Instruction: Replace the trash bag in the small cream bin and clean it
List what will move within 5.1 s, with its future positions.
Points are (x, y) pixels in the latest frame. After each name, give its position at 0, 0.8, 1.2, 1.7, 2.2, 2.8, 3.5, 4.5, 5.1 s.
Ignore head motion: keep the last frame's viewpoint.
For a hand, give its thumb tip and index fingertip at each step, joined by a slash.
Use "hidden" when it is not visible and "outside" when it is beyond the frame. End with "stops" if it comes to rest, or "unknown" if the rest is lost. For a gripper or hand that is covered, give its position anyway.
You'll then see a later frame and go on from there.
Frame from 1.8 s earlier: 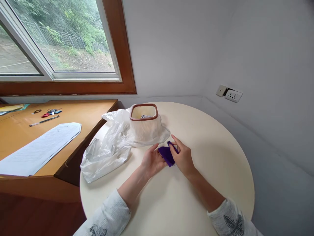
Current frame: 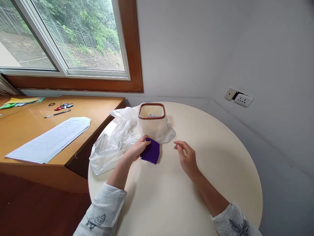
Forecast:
purple cloth: (151, 151) (143, 151) stops
left hand: (153, 143)/(152, 141) (149, 138)/(151, 137) (174, 159)/(177, 149) (177, 164)/(175, 150) unknown
right hand: (179, 145)/(174, 144) (177, 146)/(173, 145) (183, 149)/(181, 149) (183, 163)/(182, 150) unknown

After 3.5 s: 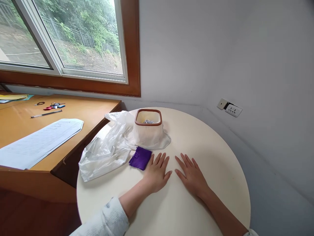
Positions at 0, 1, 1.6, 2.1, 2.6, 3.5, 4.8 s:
small cream bin: (149, 128) (149, 128) (149, 128) (149, 128) (149, 128) (147, 127) (168, 131)
brown bin rim ring: (149, 117) (149, 117) (149, 117) (149, 117) (149, 117) (148, 118) (171, 128)
white trash bag with scraps: (150, 135) (150, 135) (150, 135) (150, 135) (150, 135) (145, 133) (163, 133)
left hand: (171, 172)/(170, 157) (170, 173)/(169, 159) (170, 173)/(169, 159) (169, 172)/(169, 161) (153, 152)/(156, 154) (148, 147)/(152, 148) (152, 149)/(151, 141)

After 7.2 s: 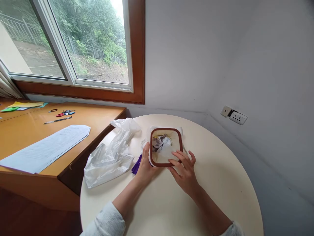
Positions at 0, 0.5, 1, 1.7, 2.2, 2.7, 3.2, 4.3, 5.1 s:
small cream bin: (165, 148) (166, 150) (166, 150) (168, 150) (167, 150) (168, 151) (167, 150) (167, 141) (170, 142)
brown bin rim ring: (166, 147) (168, 149) (167, 149) (171, 149) (170, 149) (170, 149) (170, 149) (186, 139) (207, 136)
right hand: (170, 164)/(170, 163) (170, 167)/(169, 167) (169, 168)/(170, 168) (172, 169)/(172, 168) (171, 169)/(167, 167) (171, 170)/(167, 167) (171, 170)/(166, 166) (186, 157)/(182, 151) (198, 152)/(196, 146)

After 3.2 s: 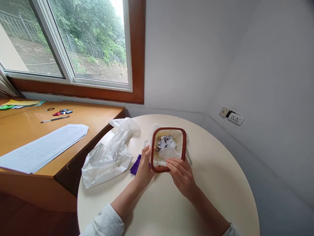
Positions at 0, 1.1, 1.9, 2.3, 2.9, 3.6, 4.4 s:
small cream bin: (166, 150) (166, 142) (174, 147) stops
brown bin rim ring: (169, 149) (185, 139) (206, 136) (216, 143) (214, 149) (215, 161) (216, 165)
left hand: (161, 164)/(155, 148) (161, 159)/(157, 143) (158, 157)/(155, 146) (157, 156)/(154, 146) (156, 155)/(153, 146) (154, 154)/(151, 145) (144, 144)/(144, 141)
right hand: (169, 170)/(165, 166) (185, 157)/(181, 151) (197, 152)/(195, 146) (205, 151)/(204, 147) (205, 153)/(204, 154) (202, 158)/(204, 155) (184, 152)/(184, 149)

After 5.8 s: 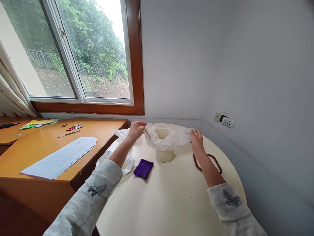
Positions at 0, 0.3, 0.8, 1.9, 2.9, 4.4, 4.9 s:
white trash bag with scraps: (167, 139) (165, 136) (165, 134) (165, 119) (173, 110) (171, 159) (160, 172)
left hand: (144, 127)/(147, 125) (139, 127)/(143, 127) (133, 127)/(131, 128) (165, 104)/(165, 107) (157, 101)/(157, 97) (184, 153)/(183, 161) (175, 157)/(173, 161)
right hand: (191, 131)/(191, 131) (194, 126)/(194, 127) (206, 127)/(207, 130) (178, 99)/(175, 99) (180, 99)/(180, 98) (176, 122)/(172, 125) (210, 126)/(215, 124)

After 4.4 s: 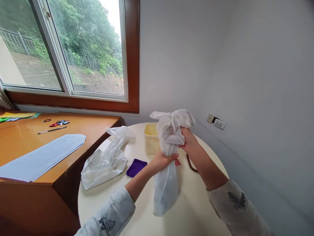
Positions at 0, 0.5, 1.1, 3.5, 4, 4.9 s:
white trash bag with scraps: (168, 161) (156, 174) (147, 193) (158, 188) (163, 180) (165, 175)
left hand: (181, 154)/(179, 162) (171, 158)/(169, 162) (171, 174)/(166, 177) (162, 159)/(171, 173) (163, 162)/(162, 156) (167, 166)/(163, 165)
right hand: (174, 122)/(169, 125) (206, 128)/(211, 126) (169, 174)/(167, 169) (156, 167)/(155, 168) (164, 162)/(165, 160) (173, 151)/(175, 145)

